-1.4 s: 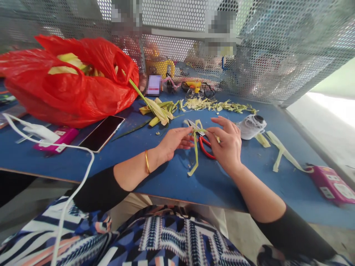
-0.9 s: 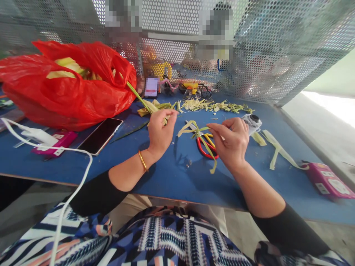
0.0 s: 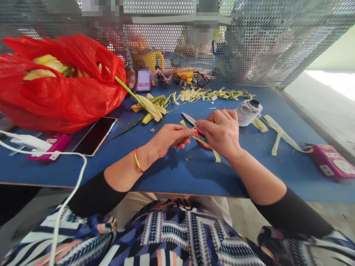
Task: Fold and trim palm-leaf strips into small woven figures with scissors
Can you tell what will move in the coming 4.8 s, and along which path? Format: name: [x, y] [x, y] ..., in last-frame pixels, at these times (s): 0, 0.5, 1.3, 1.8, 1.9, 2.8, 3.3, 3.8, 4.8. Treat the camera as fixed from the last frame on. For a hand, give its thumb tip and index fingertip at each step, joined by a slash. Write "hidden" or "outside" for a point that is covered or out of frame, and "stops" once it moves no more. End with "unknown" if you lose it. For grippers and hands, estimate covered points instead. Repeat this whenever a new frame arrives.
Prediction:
pale green palm-leaf strips (woven figure): [192, 134] [192, 135] [188, 127] [188, 130] [189, 132] [192, 138] [193, 138] [185, 127] [186, 128]
left hand: [199, 129]/[193, 138] [196, 134]/[193, 139] [188, 120]/[190, 129] [190, 126]/[191, 131] [191, 128]/[192, 133] [196, 143]/[198, 147] [198, 139]/[198, 142] [192, 131]/[193, 129] [189, 124]/[189, 127]
right hand: [200, 122]/[194, 127] [199, 124]/[195, 127] [196, 130]/[202, 138] [194, 129]/[197, 136] [193, 127]/[195, 135] [191, 132]/[192, 137] [196, 128]/[194, 129] [187, 140]/[187, 146] [193, 127]/[194, 132]

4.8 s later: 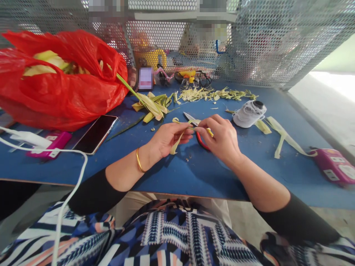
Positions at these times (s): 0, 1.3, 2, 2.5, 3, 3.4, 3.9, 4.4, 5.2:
pale green palm-leaf strips (woven figure): [187, 129] [190, 132] [181, 123] [188, 128] [190, 129] [190, 128] [184, 129] [196, 135] [191, 134]
left hand: [191, 124]/[191, 127] [189, 126]/[191, 135] [182, 117]/[191, 119] [195, 126]/[198, 129] [189, 124]/[195, 131] [199, 130]/[197, 129] [192, 126]/[189, 124] [205, 142]/[200, 142] [194, 130]/[192, 134]
right hand: [195, 128]/[196, 133] [200, 132]/[197, 133] [184, 151]/[184, 147] [186, 141]/[184, 145] [195, 125]/[198, 129] [194, 124]/[197, 129] [190, 139]/[184, 136] [200, 126]/[205, 136] [201, 134]/[194, 132]

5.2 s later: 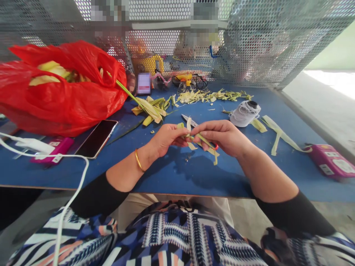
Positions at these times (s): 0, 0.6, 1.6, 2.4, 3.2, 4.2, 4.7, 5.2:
pale green palm-leaf strips (woven figure): [189, 135] [191, 136] [184, 133] [191, 136] [190, 138] [187, 132] [184, 127] [191, 129]
left hand: [192, 131]/[190, 135] [194, 136]/[193, 138] [195, 133]/[189, 138] [195, 140]/[192, 143] [195, 140]/[191, 142] [193, 127]/[192, 131] [196, 126]/[192, 131] [197, 129]/[192, 134]
right hand: [198, 135]/[191, 133] [214, 108]/[212, 117] [190, 141]/[184, 145] [188, 132]/[199, 140] [199, 127]/[196, 128] [196, 128]/[199, 134] [190, 137]/[185, 138] [193, 131]/[194, 135]

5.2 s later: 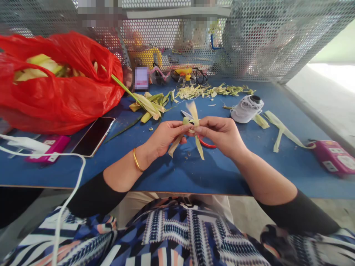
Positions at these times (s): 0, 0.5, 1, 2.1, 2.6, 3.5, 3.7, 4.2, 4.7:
pale green palm-leaf strips (woven figure): [190, 126] [192, 129] [192, 132] [188, 128] [188, 126] [189, 129] [191, 129] [193, 135] [199, 145]
left hand: [197, 125]/[192, 131] [201, 135]/[196, 135] [200, 138]/[195, 139] [197, 130]/[186, 134] [195, 130]/[187, 134] [193, 131]/[188, 135] [195, 133]/[191, 137] [196, 142]/[192, 147] [201, 154]/[194, 158]
right hand: [193, 128]/[194, 132] [195, 127]/[199, 132] [194, 127]/[200, 133] [193, 130]/[193, 131] [190, 132]/[195, 141] [196, 128]/[199, 135] [195, 129]/[200, 137] [192, 126]/[193, 135] [201, 113]/[206, 122]

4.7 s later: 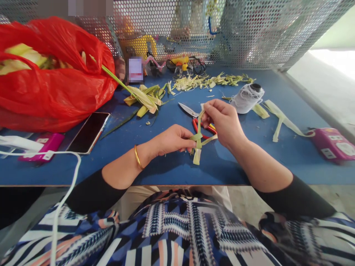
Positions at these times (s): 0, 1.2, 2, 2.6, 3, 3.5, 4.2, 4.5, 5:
pale green palm-leaf strips (woven figure): [198, 137] [191, 123] [191, 119] [192, 117] [189, 119] [188, 113] [186, 115] [187, 116] [189, 116]
left hand: [200, 146]/[193, 150] [197, 126]/[194, 134] [196, 120]/[187, 134] [190, 115]/[190, 126] [189, 118]/[191, 125] [187, 115]/[191, 121] [183, 112]/[188, 116] [185, 111]/[191, 116] [190, 113]/[194, 120]
right hand: [199, 103]/[205, 113] [217, 96]/[219, 96] [189, 119]/[195, 123] [195, 117]/[195, 121] [188, 118]/[194, 117] [209, 105]/[206, 100] [207, 101]/[206, 102] [206, 107]/[203, 98] [197, 113]/[192, 118]

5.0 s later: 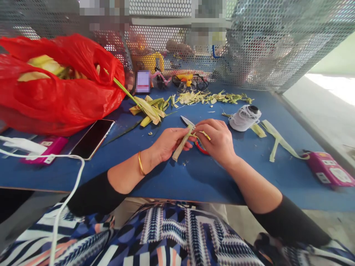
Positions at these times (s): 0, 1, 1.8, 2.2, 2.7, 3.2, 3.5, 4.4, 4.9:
pale green palm-leaf strips (woven figure): [190, 132] [185, 126] [193, 133] [192, 132] [189, 131] [193, 135] [195, 134] [193, 140] [187, 134]
left hand: [191, 129]/[194, 136] [185, 122]/[189, 124] [198, 130]/[194, 136] [199, 136]/[196, 138] [195, 132]/[192, 135] [199, 139]/[196, 141] [197, 137]/[190, 133] [198, 141]/[197, 142] [190, 133]/[190, 134]
right hand: [198, 130]/[192, 133] [189, 140]/[191, 146] [202, 128]/[198, 130] [202, 129]/[200, 129] [199, 130]/[197, 131] [198, 131]/[193, 128] [195, 132]/[193, 134] [197, 134]/[193, 134] [193, 136]/[193, 138]

